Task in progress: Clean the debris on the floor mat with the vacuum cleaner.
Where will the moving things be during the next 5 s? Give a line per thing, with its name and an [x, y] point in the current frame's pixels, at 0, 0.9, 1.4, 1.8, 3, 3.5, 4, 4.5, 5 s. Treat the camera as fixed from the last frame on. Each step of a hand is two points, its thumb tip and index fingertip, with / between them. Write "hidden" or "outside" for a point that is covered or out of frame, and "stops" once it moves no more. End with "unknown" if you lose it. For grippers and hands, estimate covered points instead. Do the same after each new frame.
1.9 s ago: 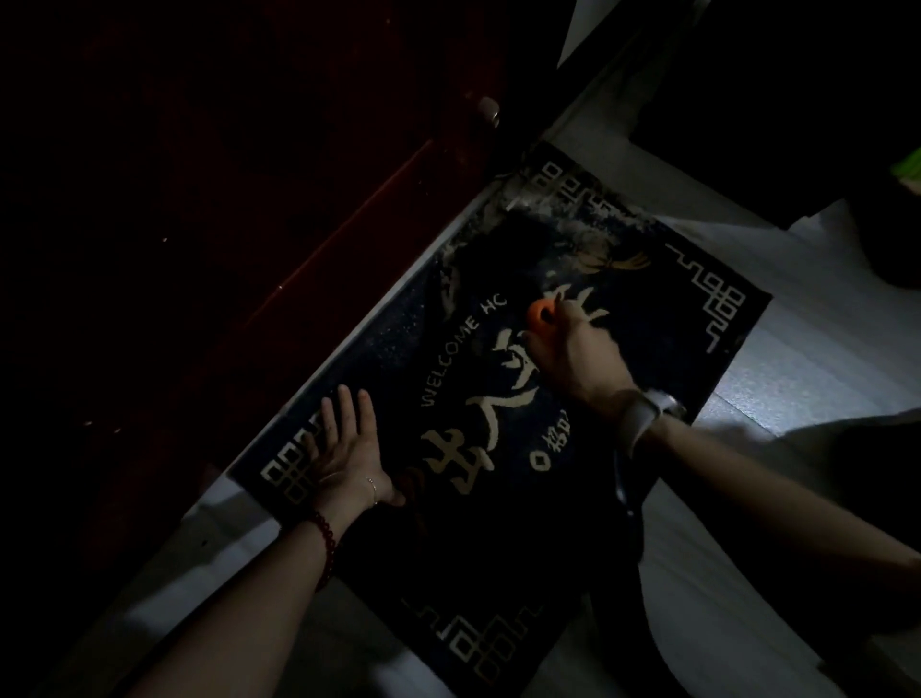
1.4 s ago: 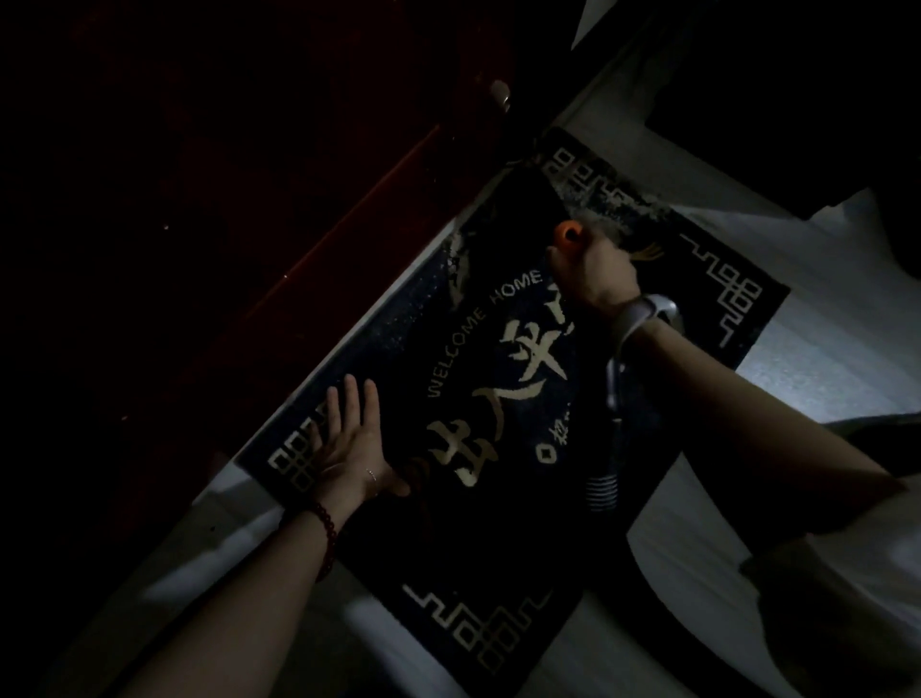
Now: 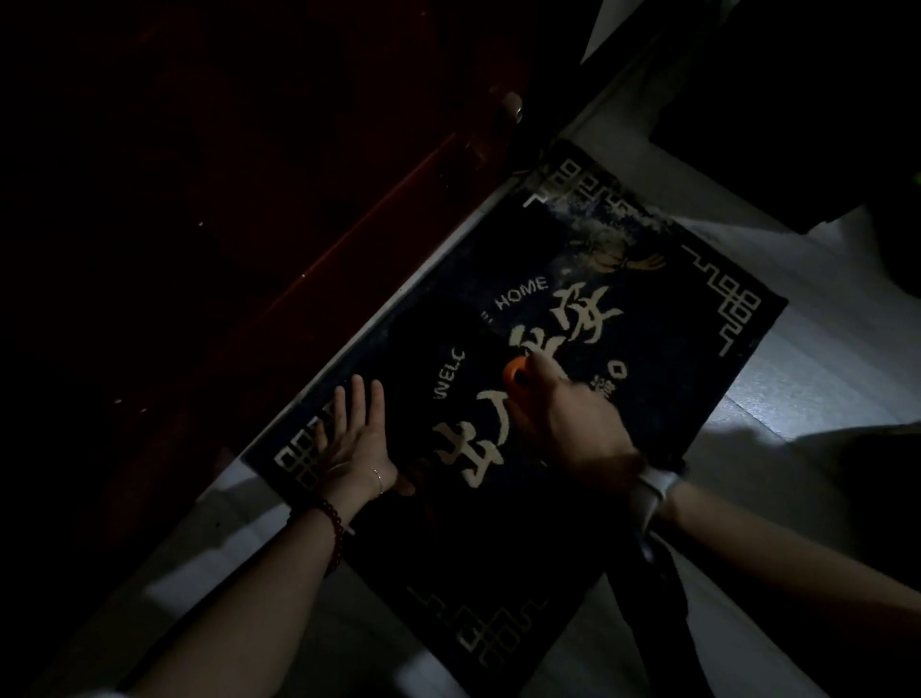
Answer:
black vacuum hose with orange collar and brush nozzle: [520, 376] [555, 325] [523, 366] [475, 426] [519, 387] [481, 438] [496, 444] [608, 397] [657, 385]
left hand: [409, 479]/[371, 380] [413, 485]/[347, 388] [416, 483]/[335, 398] [394, 487]/[335, 397] [388, 490]/[337, 399] [369, 494]/[298, 437] [349, 512]/[302, 440] [344, 511]/[304, 439] [497, 436]/[485, 341]
right hand: [509, 390]/[524, 347] [536, 337]/[561, 311] [507, 379]/[525, 334] [462, 444]/[476, 391] [505, 401]/[525, 353] [463, 457]/[484, 402] [480, 465]/[498, 414] [588, 412]/[611, 380] [637, 393]/[658, 367]

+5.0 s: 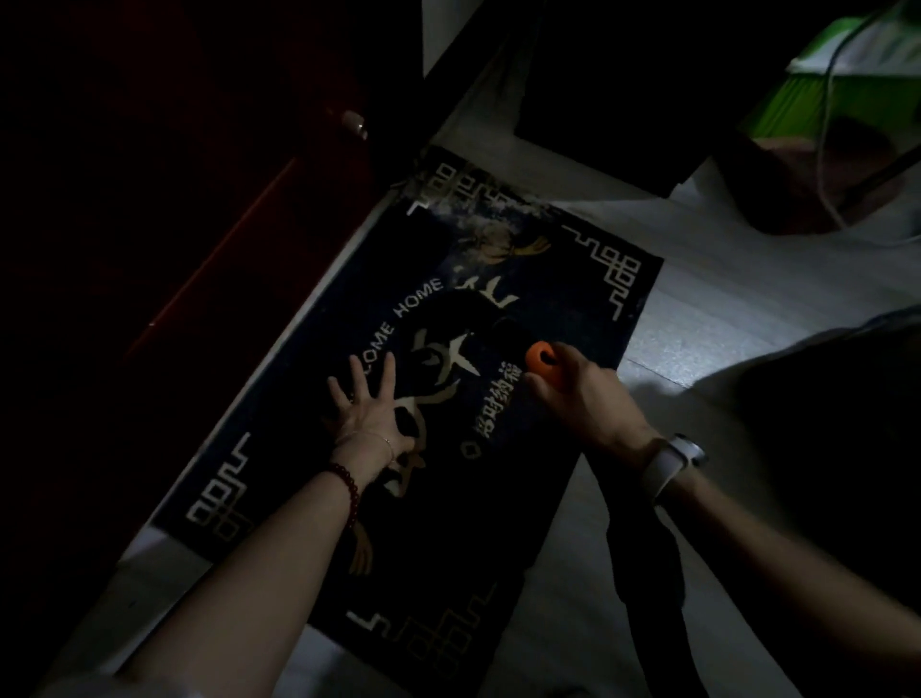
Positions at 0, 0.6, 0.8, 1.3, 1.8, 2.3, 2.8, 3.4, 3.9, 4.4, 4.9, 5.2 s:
black vacuum hose with orange collar and brush nozzle: [543, 360] [628, 252] [597, 248] [550, 235] [542, 221] [497, 201] [546, 214] [538, 199] [618, 254] [601, 264] [560, 289] [518, 316]
left hand: [416, 442]/[387, 352] [422, 448]/[406, 346] [421, 449]/[407, 346] [403, 431]/[405, 342] [403, 428]/[404, 346] [418, 438]/[404, 343] [413, 433]/[405, 343] [412, 430]/[412, 343] [426, 443]/[408, 341] [426, 444]/[404, 344] [418, 438]/[403, 345] [406, 431]/[403, 344]
right hand: [523, 371]/[543, 342] [604, 258]/[634, 256] [576, 254]/[602, 256] [532, 244]/[560, 240] [523, 231]/[550, 222] [478, 206]/[506, 197] [530, 223]/[552, 212] [521, 206]/[546, 198] [592, 261]/[617, 248] [579, 268]/[602, 261] [543, 296]/[569, 270] [504, 327]/[525, 289]

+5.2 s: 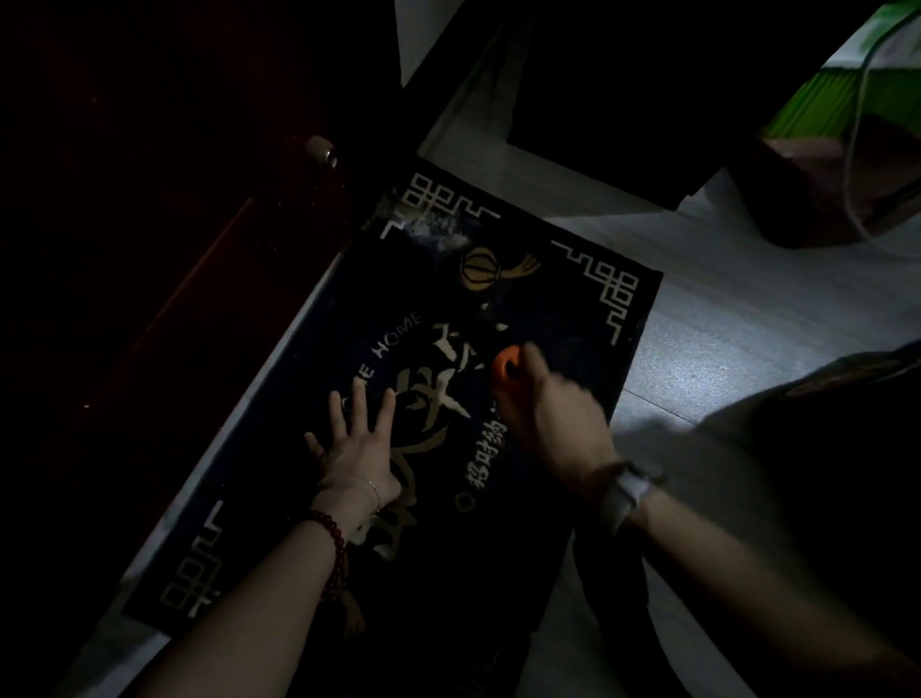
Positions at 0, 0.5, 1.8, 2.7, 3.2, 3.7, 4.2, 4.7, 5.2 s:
black vacuum hose with orange collar and brush nozzle: [509, 367] [565, 374] [636, 440] [523, 285] [529, 250] [528, 269] [486, 349] [513, 243] [482, 277]
left hand: [393, 482]/[387, 385] [412, 498]/[388, 387] [413, 500]/[389, 388] [388, 480]/[388, 387] [395, 483]/[389, 387] [400, 489]/[388, 387] [421, 487]/[387, 390] stops
right hand: [494, 382]/[517, 334] [547, 387]/[578, 344] [607, 449]/[630, 435] [503, 297]/[527, 284] [507, 259]/[530, 248] [507, 278]/[530, 262] [472, 374]/[494, 319] [510, 297]/[523, 305] [488, 339]/[503, 322]

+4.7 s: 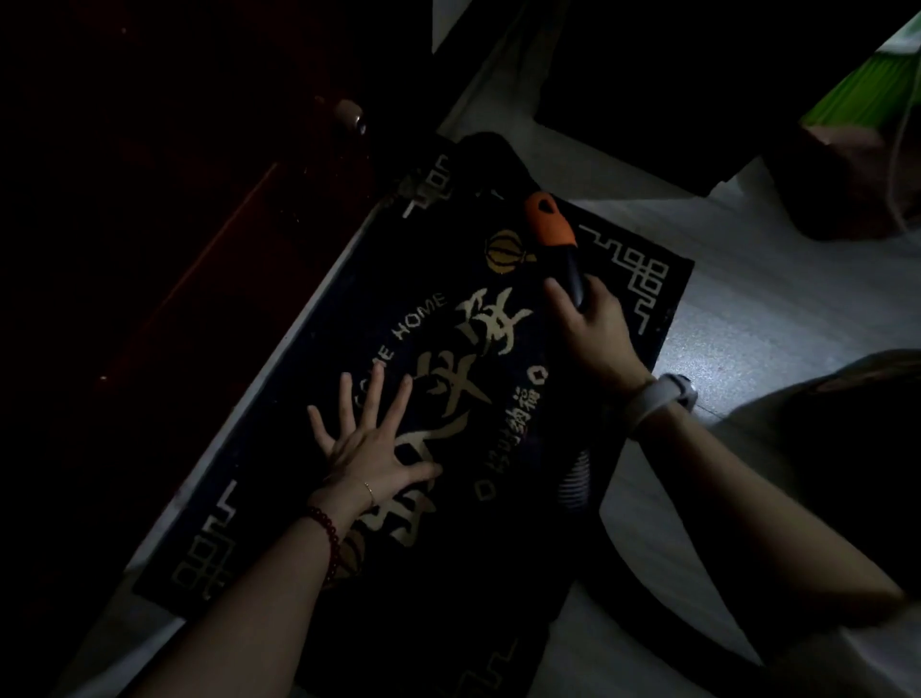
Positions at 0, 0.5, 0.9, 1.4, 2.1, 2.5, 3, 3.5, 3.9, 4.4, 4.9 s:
black vacuum hose with orange collar and brush nozzle: [550, 222] [517, 256] [483, 245] [514, 255] [526, 216] [574, 178] [459, 276] [527, 210] [484, 368] [361, 515] [367, 493]
left hand: [442, 469]/[408, 373] [444, 468]/[405, 375] [444, 470]/[406, 375] [442, 468]/[405, 374] [443, 466]/[404, 373] [442, 466]/[407, 374] [444, 467]/[409, 375] [442, 469]/[410, 373] [406, 455]/[390, 379] [337, 567]/[238, 503] [273, 628]/[189, 574]
right hand: [545, 279]/[557, 288] [523, 322]/[536, 305] [484, 310]/[497, 301] [523, 314]/[528, 318] [530, 268]/[532, 282] [569, 232]/[563, 248] [464, 340]/[481, 337] [529, 266]/[536, 264] [510, 437]/[516, 417] [400, 601]/[424, 545] [395, 577]/[419, 532]

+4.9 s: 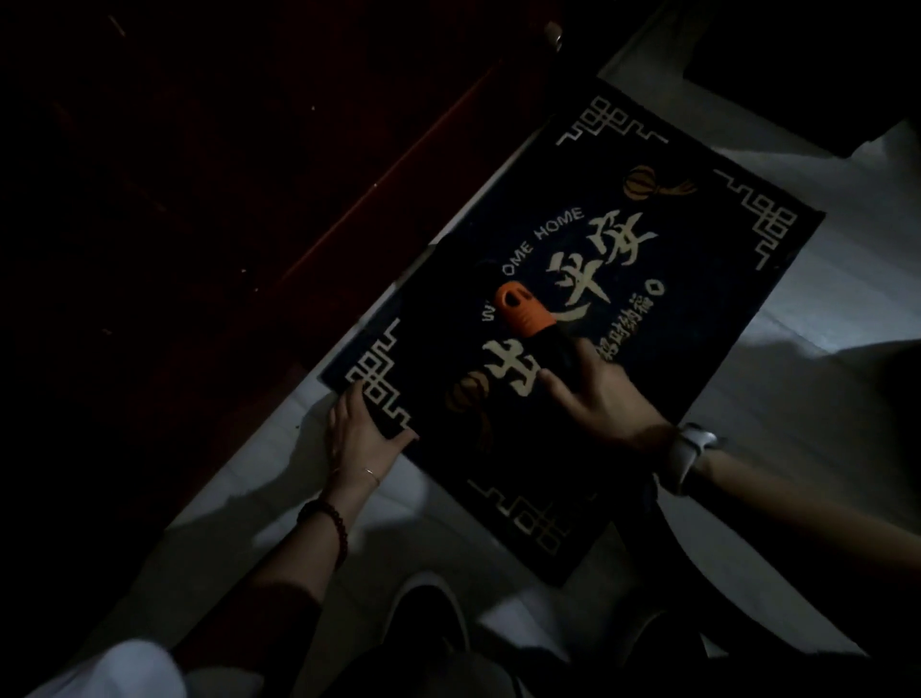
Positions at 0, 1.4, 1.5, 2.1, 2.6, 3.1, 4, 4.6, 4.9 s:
black vacuum hose with orange collar and brush nozzle: [524, 309] [600, 487] [643, 502] [750, 452] [874, 336] [776, 471] [745, 609] [717, 647] [759, 635]
left hand: [412, 430]/[359, 377] [469, 461]/[432, 398] [469, 474]/[430, 400] [550, 484]/[547, 392] [598, 449]/[611, 362] [596, 446]/[604, 363] [552, 505]/[572, 434] [540, 487]/[553, 419] [526, 477]/[538, 416]
right hand: [537, 370]/[554, 353] [592, 504]/[587, 432] [639, 520]/[635, 448] [734, 470]/[766, 412] [858, 338]/[900, 304] [754, 484]/[793, 427] [720, 594]/[737, 520] [695, 634]/[697, 554] [728, 618]/[739, 534]

